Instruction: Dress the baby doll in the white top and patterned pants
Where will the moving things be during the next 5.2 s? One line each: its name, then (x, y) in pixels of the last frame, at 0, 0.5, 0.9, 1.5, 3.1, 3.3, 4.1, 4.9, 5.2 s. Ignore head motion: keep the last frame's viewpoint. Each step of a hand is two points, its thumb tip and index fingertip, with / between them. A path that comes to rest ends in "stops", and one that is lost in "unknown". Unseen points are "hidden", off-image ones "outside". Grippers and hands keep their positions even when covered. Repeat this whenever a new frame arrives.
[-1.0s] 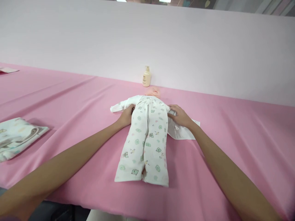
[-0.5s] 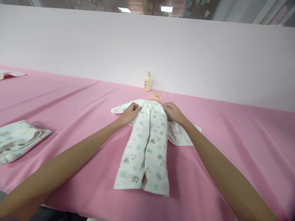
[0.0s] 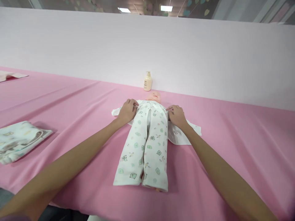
patterned baby pants: (147, 140) (146, 141) (147, 138) (154, 137) stops
left hand: (136, 107)/(138, 106) (136, 126)/(138, 122) (140, 120)/(143, 119) (141, 112)/(146, 116) (146, 118)/(146, 119) (144, 116)/(142, 115) unknown
right hand: (171, 111)/(168, 111) (167, 136)/(163, 137) (168, 130)/(162, 127) (168, 133)/(161, 133) (167, 137)/(160, 138) (166, 137)/(160, 140) (169, 134)/(162, 138) (167, 134)/(159, 135) (167, 134)/(160, 133)

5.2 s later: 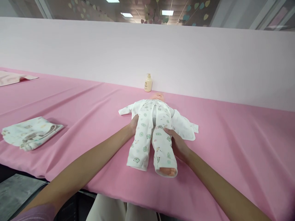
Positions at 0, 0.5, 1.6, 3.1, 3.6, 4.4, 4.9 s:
patterned baby pants: (153, 132) (153, 134) (156, 136) (156, 137) stops
baby doll in white top: (154, 111) (155, 114) (157, 116) stops
left hand: (149, 116)/(150, 116) (147, 121)/(152, 129) (156, 132)/(157, 134) (155, 132)/(156, 132) stops
right hand: (163, 127)/(157, 127) (163, 129)/(160, 127) (165, 127)/(162, 131) (162, 135)/(160, 132) stops

